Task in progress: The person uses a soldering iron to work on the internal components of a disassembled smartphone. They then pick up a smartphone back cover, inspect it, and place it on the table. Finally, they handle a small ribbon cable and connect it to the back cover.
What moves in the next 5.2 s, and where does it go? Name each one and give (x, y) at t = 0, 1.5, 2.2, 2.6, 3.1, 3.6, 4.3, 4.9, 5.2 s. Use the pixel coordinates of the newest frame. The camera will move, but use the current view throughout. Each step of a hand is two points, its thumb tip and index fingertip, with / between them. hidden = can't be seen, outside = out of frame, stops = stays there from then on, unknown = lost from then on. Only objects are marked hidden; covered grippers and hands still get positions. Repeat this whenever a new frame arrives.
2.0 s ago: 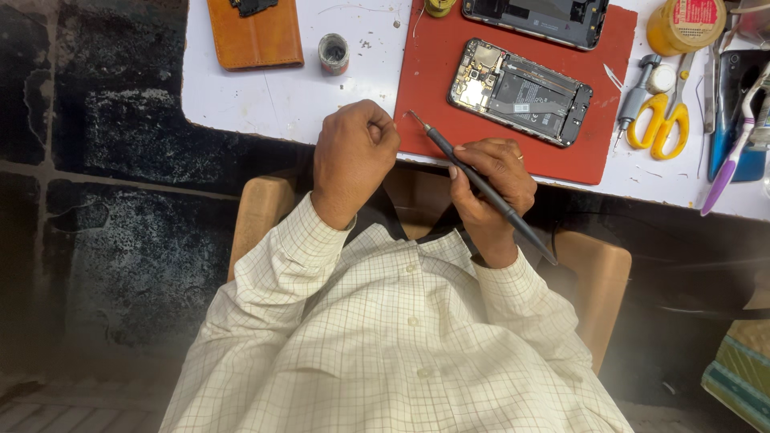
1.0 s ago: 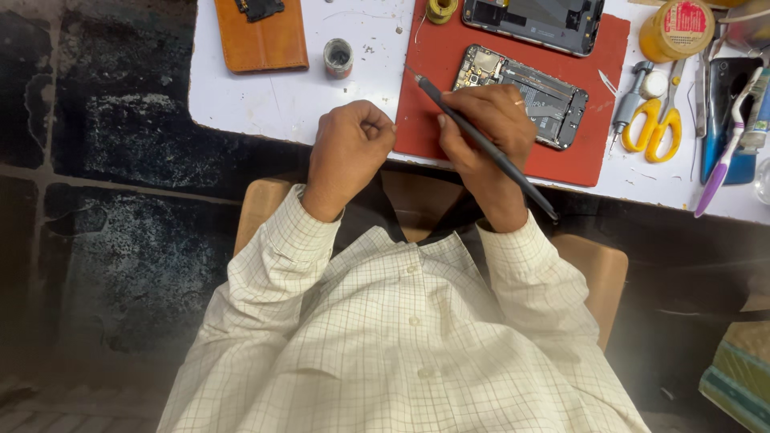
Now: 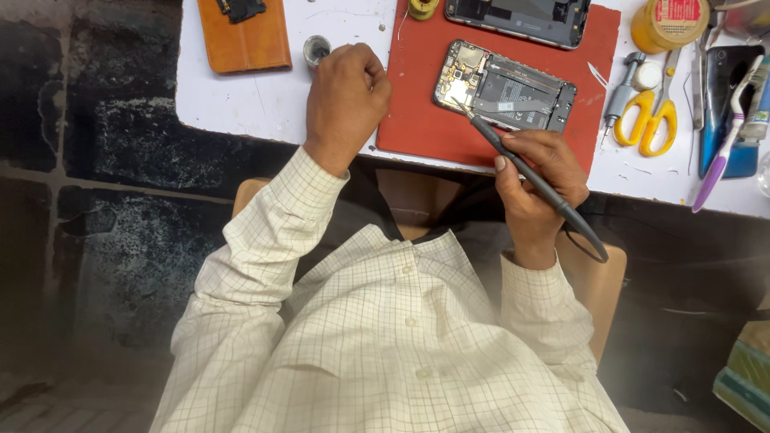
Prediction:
black soldering iron: (532, 177) (581, 169) (586, 151) (552, 164) (516, 171) (531, 167) (515, 181) (510, 178) (535, 174)
opened smartphone with exposed board and battery: (505, 91) (504, 89) (500, 103) (498, 96) (489, 93) (492, 98) stops
left hand: (377, 75)/(371, 81) (409, 117)/(406, 119) (411, 113)/(407, 116) (416, 117)/(412, 117) (415, 121)/(411, 118) stops
right hand: (501, 156)/(510, 140) (556, 132)/(564, 110) (565, 133)/(573, 105) (521, 142)/(531, 130) (478, 145)/(482, 130) (489, 138)/(494, 128) (473, 145)/(477, 135) (471, 143)/(472, 134) (494, 143)/(497, 132)

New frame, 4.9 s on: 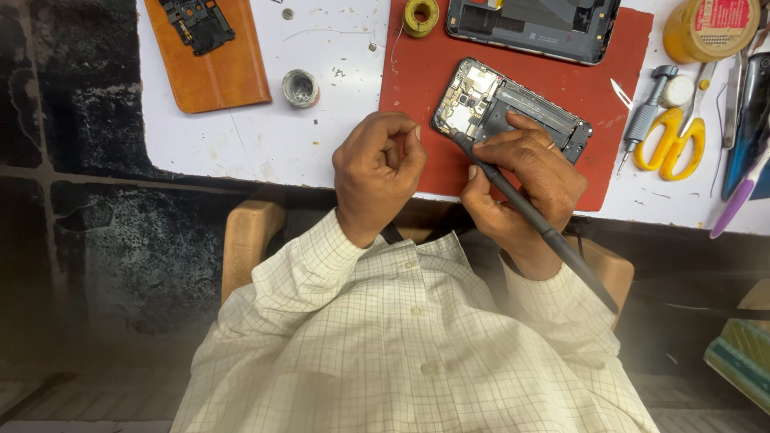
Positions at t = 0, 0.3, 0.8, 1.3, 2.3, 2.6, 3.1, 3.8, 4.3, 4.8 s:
black soldering iron: (525, 209) (554, 208) (540, 213) (530, 212) (540, 209) (536, 211) (527, 209) (522, 208) (521, 207) (555, 211)
left hand: (414, 132)/(409, 128) (416, 134)/(409, 132) (417, 141)/(416, 139) (420, 140)/(416, 141) (418, 140)/(409, 140) stops
right hand: (479, 162)/(480, 154) (506, 164)/(511, 153) (489, 169)/(495, 160) (481, 169)/(487, 155) (491, 164)/(497, 158) (486, 166)/(493, 157) (477, 168)/(483, 156) (474, 165)/(477, 152) (474, 166)/(477, 153) (507, 164)/(516, 157)

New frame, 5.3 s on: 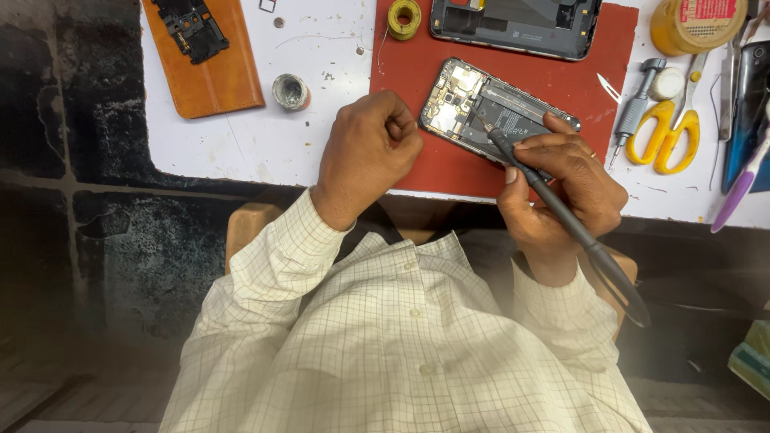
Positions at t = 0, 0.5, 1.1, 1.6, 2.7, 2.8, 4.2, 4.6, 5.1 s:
black soldering iron: (558, 207) (595, 213) (737, 259) outside outside outside (697, 167) (666, 57) (681, 64)
phone back cover with blue feather pattern: (514, 20) (514, 20) (514, 20) (514, 20) (514, 20) (514, 20) (514, 20) outside outside
left hand: (409, 130)/(402, 134) (408, 118)/(401, 122) (385, 109)/(377, 114) (341, 106)/(329, 109) outside outside (405, 159)/(397, 148) outside outside
right hand: (515, 164)/(522, 154) (560, 166)/(577, 160) (717, 212)/(746, 208) outside outside outside (655, 144)/(700, 130) (616, 46)/(666, 15) (609, 70)/(673, 34)

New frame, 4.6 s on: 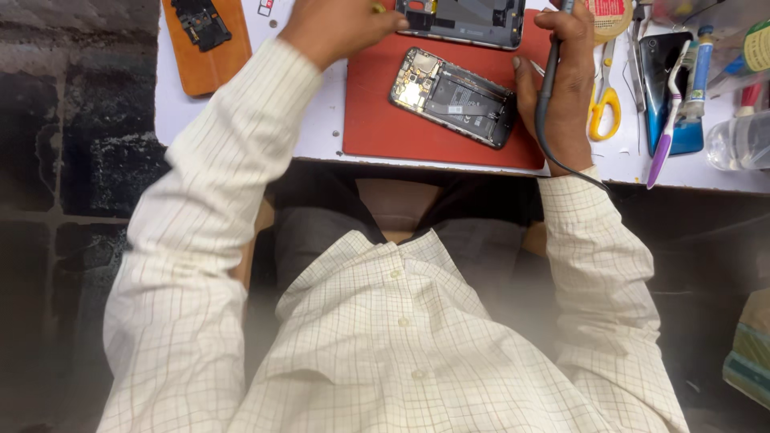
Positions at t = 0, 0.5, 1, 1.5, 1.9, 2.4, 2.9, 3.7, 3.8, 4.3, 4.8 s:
black soldering iron: (552, 60) (565, 64) (598, 56) (565, 97) (559, 108) (569, 106) (553, 97) (534, 98) (530, 105) (630, 148) (594, 179)
opened smartphone with exposed board and battery: (452, 97) (452, 97) (452, 97) (452, 97) (452, 97) (452, 97) (452, 97) (452, 97) (452, 97) (452, 97) (429, 93)
phone back cover with blue feather pattern: (461, 16) (458, 15) (472, 28) (472, 93) (485, 83) (499, 66) (483, 64) (468, 84) (463, 89) (536, 66) (498, 107)
left hand: (401, 21)/(380, 17) (412, 27)/(402, 1) (407, 14)/(418, 3) (433, 55)/(438, 49) (397, 52)/(412, 15) (370, 111)/(367, 102) (372, 67)/(380, 55) (377, 83)/(384, 77) (378, 86)/(383, 78) (407, 89)/(408, 72) (426, 100)/(415, 70)
right hand: (520, 60)/(541, 28) (520, 78)/(551, 42) (532, 69)/(581, 37) (509, 133)/(548, 65) (499, 142)/(543, 88) (526, 123)/(558, 77) (514, 120)/(540, 70) (480, 137)/(517, 86) (477, 144)/(511, 89) (586, 113)/(563, 70) (557, 140)/(494, 109)

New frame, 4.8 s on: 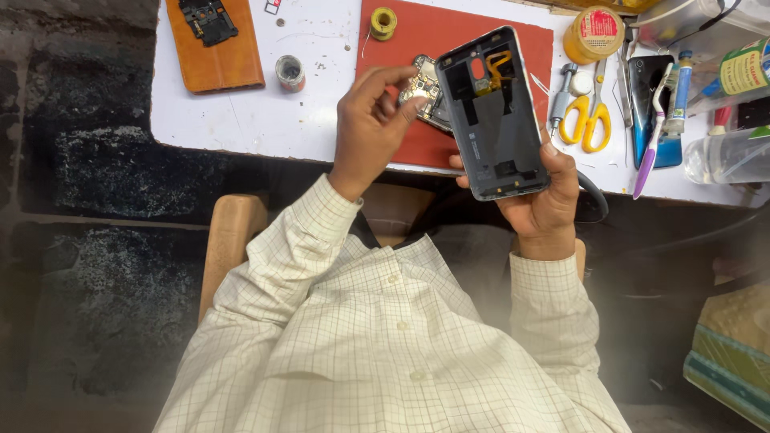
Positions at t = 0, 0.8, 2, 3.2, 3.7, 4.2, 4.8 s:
black soldering iron: (585, 183) hidden (500, 117) (641, 169) (633, 196) (586, 173) (571, 43)
opened smartphone with exposed board and battery: (431, 96) (465, 106) (437, 121) (465, 90) (475, 64) stops
phone back cover with blue feather pattern: (493, 113) (532, 128) (450, 94) (532, 96) (511, 145) (437, 164) (443, 132)
left hand: (426, 103)/(416, 74) (440, 137)/(447, 26) (389, 92)/(388, 87) (447, 116)/(443, 15) (380, 117)/(347, 92) (376, 146)/(385, 148) (424, 152)/(389, 96)
right hand: (552, 145)/(491, 114) (595, 157)/(530, 127) (465, 142)/(486, 100) (605, 125)/(538, 98) (585, 164)/(517, 134) (602, 190)/(564, 168) (588, 37)/(568, 38)

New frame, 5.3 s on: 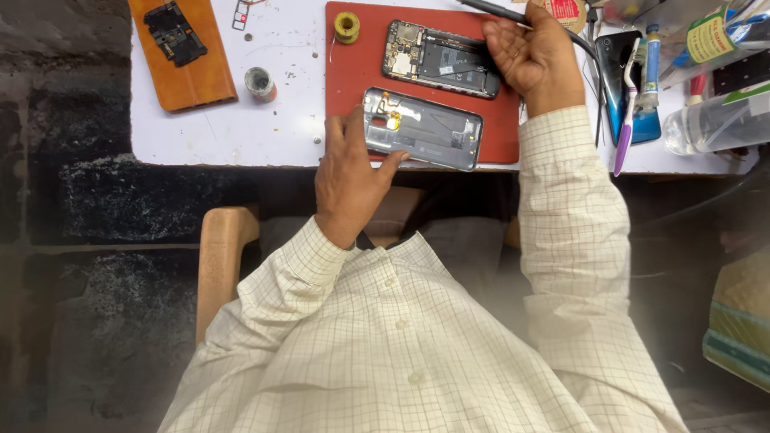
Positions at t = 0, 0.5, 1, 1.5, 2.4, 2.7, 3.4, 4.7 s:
black soldering iron: (515, 16) (522, 34) (527, 41) (523, 42) (523, 42) (523, 42) (523, 42) hidden
phone back cover with blue feather pattern: (421, 129) (424, 132) (422, 132) (422, 131) (424, 128) (425, 129) (425, 130) (496, 61)
small thin silver blade: (512, 72) (512, 72) (512, 72) (510, 74) (484, 86) (473, 92) (334, 145) (358, 120)
left hand: (405, 156)/(359, 107) (406, 156)/(362, 114) (409, 160)/(361, 113) (410, 161)/(365, 114) (413, 157)/(362, 109) (413, 147)/(378, 114) (325, 136)/(337, 138) (356, 108)/(363, 113)
right hand: (535, 1)/(508, 19) (534, 54)/(549, 32) (547, 63)/(547, 50) (520, 80)/(521, 78) (543, 72)/(548, 68) (478, 97)/(483, 93) (448, 174)/(454, 151) (554, 65)/(531, 60)

